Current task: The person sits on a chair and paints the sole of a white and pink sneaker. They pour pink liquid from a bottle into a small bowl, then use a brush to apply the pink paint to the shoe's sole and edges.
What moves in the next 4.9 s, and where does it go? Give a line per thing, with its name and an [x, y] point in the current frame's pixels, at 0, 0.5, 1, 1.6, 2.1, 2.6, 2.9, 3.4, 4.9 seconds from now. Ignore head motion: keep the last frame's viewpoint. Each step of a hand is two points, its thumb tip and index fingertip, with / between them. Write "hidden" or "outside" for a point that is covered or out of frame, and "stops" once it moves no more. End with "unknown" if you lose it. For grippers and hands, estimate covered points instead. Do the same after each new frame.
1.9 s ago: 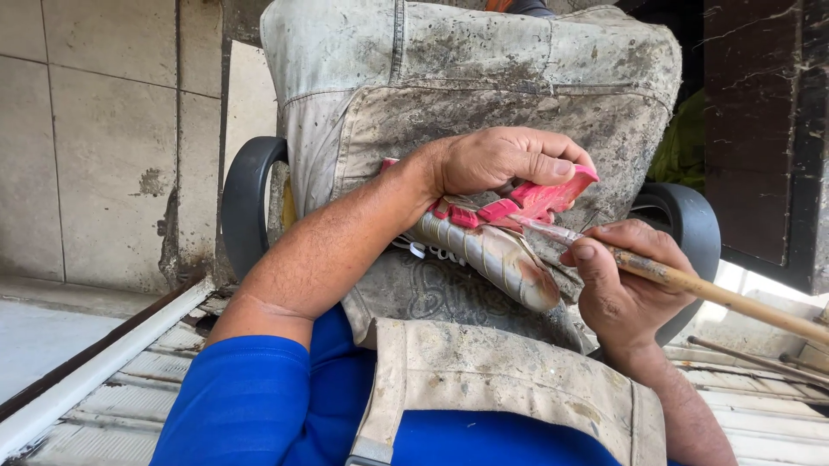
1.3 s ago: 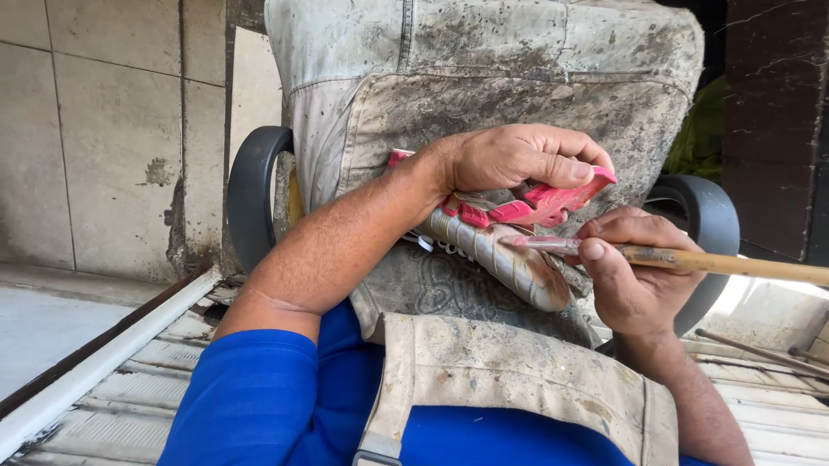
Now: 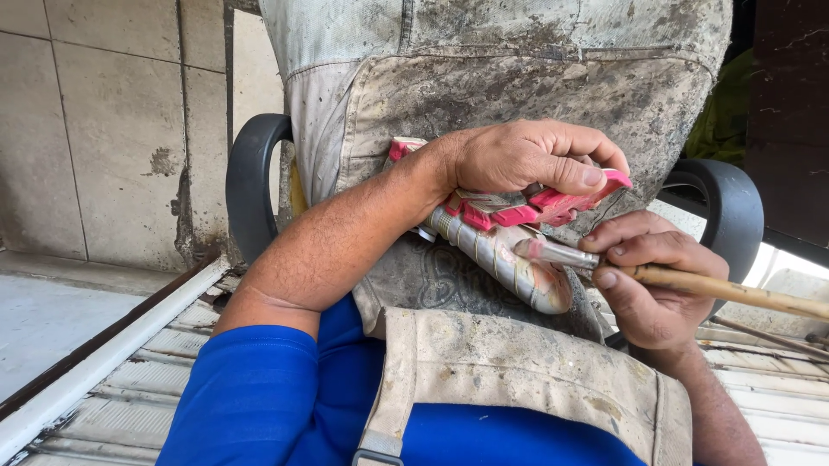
white and pink sneaker: [492, 230] [496, 226] [495, 227] [497, 226] [494, 221] [498, 206] stops
long wooden-handled paintbrush: [693, 282] [682, 327] [697, 275] [695, 285] [802, 267] [741, 231] [745, 267] [680, 315] [643, 331]
left hand: [599, 180]/[624, 185] [600, 175]/[624, 182] [595, 171]/[620, 179] [598, 169]/[620, 176] [616, 193]/[628, 192] [527, 242]/[582, 186] [543, 234]/[581, 183] [552, 244]/[594, 191] [527, 245]/[555, 156]
right hand: [596, 270]/[612, 261] [582, 278]/[590, 280] [569, 250]/[590, 245] [579, 247]/[609, 240] [730, 238]/[738, 234] [564, 280]/[621, 218] [562, 276]/[623, 222] [567, 280]/[633, 228] [570, 280]/[634, 236]

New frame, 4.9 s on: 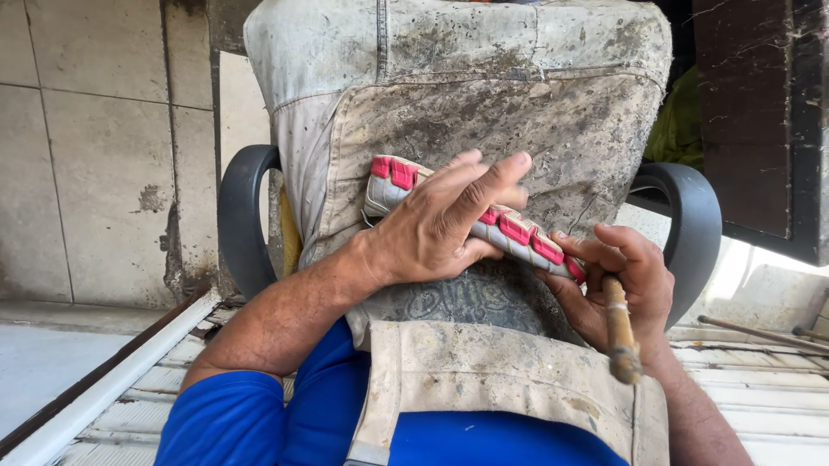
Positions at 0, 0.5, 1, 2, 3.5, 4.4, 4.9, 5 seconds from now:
white and pink sneaker: [474, 217] [482, 218] [475, 231] [503, 234] [464, 236] [473, 238] stops
long wooden-handled paintbrush: [618, 321] [744, 200] [759, 160] outside [787, 237] [685, 260] [702, 211] [705, 195]
left hand: [505, 248]/[517, 162] [516, 234]/[534, 154] [580, 228]/[556, 210] [516, 159]/[568, 165] [500, 147]/[557, 155] [513, 152]/[569, 160] stops
right hand: [548, 280]/[601, 233] [578, 271]/[602, 215] [585, 212]/[595, 196] outside [787, 252]/[755, 227] [564, 231]/[594, 229] [598, 204]/[637, 183] [596, 196]/[629, 176]

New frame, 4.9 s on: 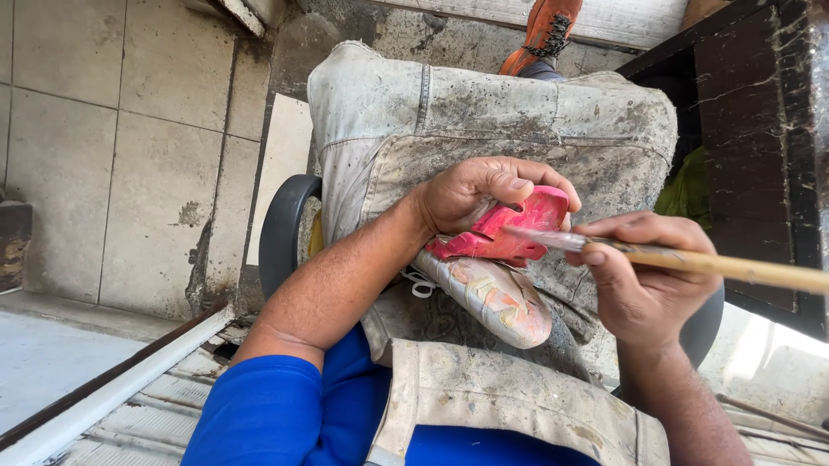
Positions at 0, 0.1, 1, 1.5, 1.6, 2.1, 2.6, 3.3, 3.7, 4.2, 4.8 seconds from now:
white and pink sneaker: [484, 267] [486, 266] [487, 266] [483, 258] [479, 247] [489, 235] [483, 246] [478, 251] [476, 253] [486, 265] [494, 252]
long wooden-handled paintbrush: [686, 260] [689, 246] [672, 242] [763, 262] [719, 214] [751, 319] [728, 380] [702, 386] [689, 390] [768, 221] outside
left hand: [524, 193]/[574, 205] [525, 194]/[575, 206] [529, 189]/[574, 203] [533, 192]/[578, 202] [549, 197]/[583, 204] [526, 281]/[538, 214] [534, 279]/[543, 228] [545, 296]/[552, 232] [523, 261]/[531, 209] [550, 294]/[556, 255] [551, 205]/[587, 215]
right hand: [595, 247]/[630, 232] [593, 239]/[623, 225] [578, 234]/[610, 223] [655, 264]/[680, 241] [584, 306]/[627, 221] [543, 289]/[581, 242] [546, 295]/[578, 259] [552, 298]/[577, 267] [543, 296]/[567, 267] [575, 280]/[577, 230] outside

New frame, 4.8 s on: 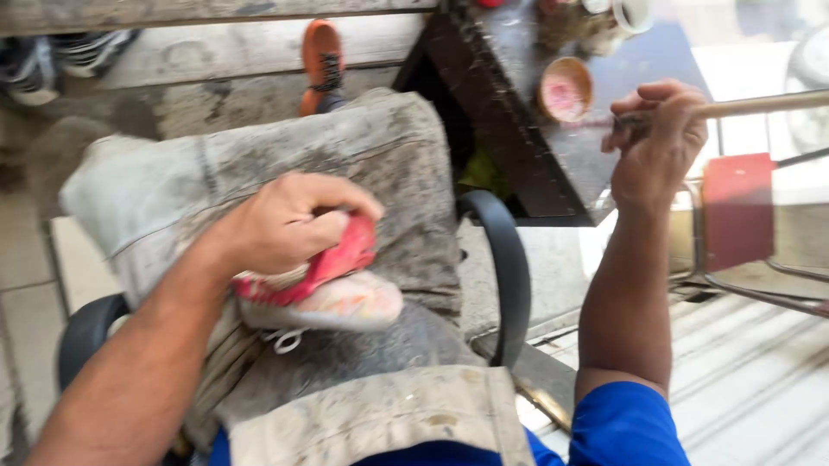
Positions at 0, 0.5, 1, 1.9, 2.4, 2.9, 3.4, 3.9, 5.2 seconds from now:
white and pink sneaker: [311, 285] [329, 277] [326, 277] [313, 295] [319, 295] [320, 295] [326, 295] stops
long wooden-handled paintbrush: [719, 110] [714, 88] [677, 129] [549, 201] [470, 263] [481, 272] [489, 279] [482, 261] [494, 284]
left hand: [339, 223]/[375, 218] [318, 226]/[359, 210] [317, 221]/[356, 200] [308, 226]/[348, 206] [312, 228]/[350, 208] [313, 229]/[353, 208] [319, 229]/[357, 209] stops
right hand: [683, 95]/[638, 98] [598, 98]/[600, 86] [631, 103]/[635, 100] [547, 200]/[529, 188] [432, 305]/[435, 276] [445, 310]/[450, 291] [451, 317]/[455, 304] [445, 305]/[447, 278] [443, 318]/[449, 307]

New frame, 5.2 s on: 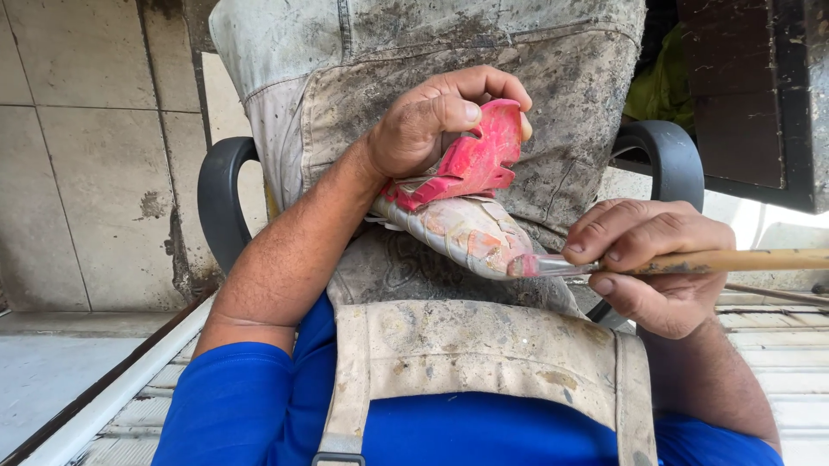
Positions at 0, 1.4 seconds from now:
white and pink sneaker: [459, 206] [443, 217]
long wooden-handled paintbrush: [693, 263] [674, 270]
left hand: [475, 121]/[524, 107] [506, 159]/[542, 182]
right hand: [594, 280]/[607, 270] [604, 277]/[628, 256]

